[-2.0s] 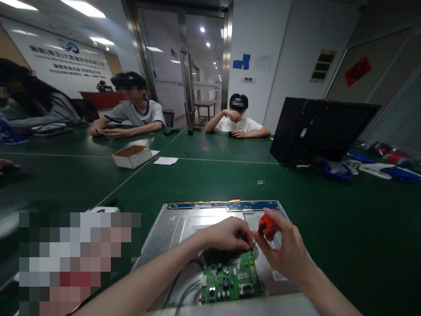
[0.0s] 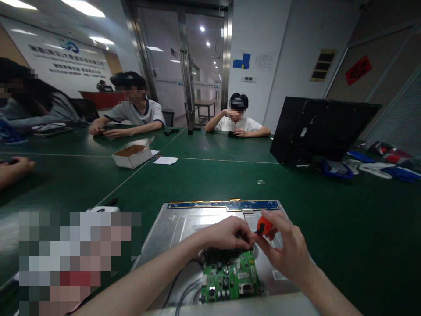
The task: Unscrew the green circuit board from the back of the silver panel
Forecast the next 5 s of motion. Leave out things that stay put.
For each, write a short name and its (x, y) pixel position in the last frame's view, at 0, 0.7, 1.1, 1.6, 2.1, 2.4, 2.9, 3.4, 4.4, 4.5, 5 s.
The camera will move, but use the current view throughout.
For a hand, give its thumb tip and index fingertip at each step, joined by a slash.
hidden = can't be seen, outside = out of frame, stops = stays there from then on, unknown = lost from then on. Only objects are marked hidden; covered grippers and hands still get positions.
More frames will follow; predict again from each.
orange and black screwdriver: (262, 227) (267, 228) (264, 225) (262, 225) (269, 229) (262, 225) (265, 227) (273, 231) (265, 226) (261, 223) (271, 228)
right hand: (257, 234)/(260, 213) (263, 234)/(268, 215) (264, 232)/(266, 212) (267, 228)/(263, 216) (264, 234)/(274, 219) (271, 231)/(267, 214) (267, 227)/(266, 215) (267, 231)/(279, 223) (266, 232)/(267, 216) (267, 230)/(264, 212) (264, 230)/(273, 218)

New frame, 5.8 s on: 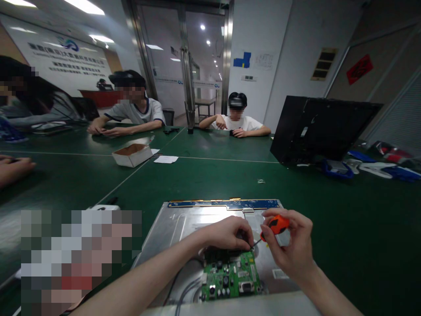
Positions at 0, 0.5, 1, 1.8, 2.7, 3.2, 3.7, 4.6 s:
orange and black screwdriver: (272, 227) (265, 222) (264, 223) (261, 220) (268, 225) (262, 223) (270, 228) (265, 225)
right hand: (266, 228)/(278, 214) (268, 228)/(270, 210) (268, 228)/(268, 212) (269, 227)/(263, 207) (265, 229)/(271, 211) (267, 227)/(262, 210) (265, 230)/(273, 215) (267, 230)/(269, 214)

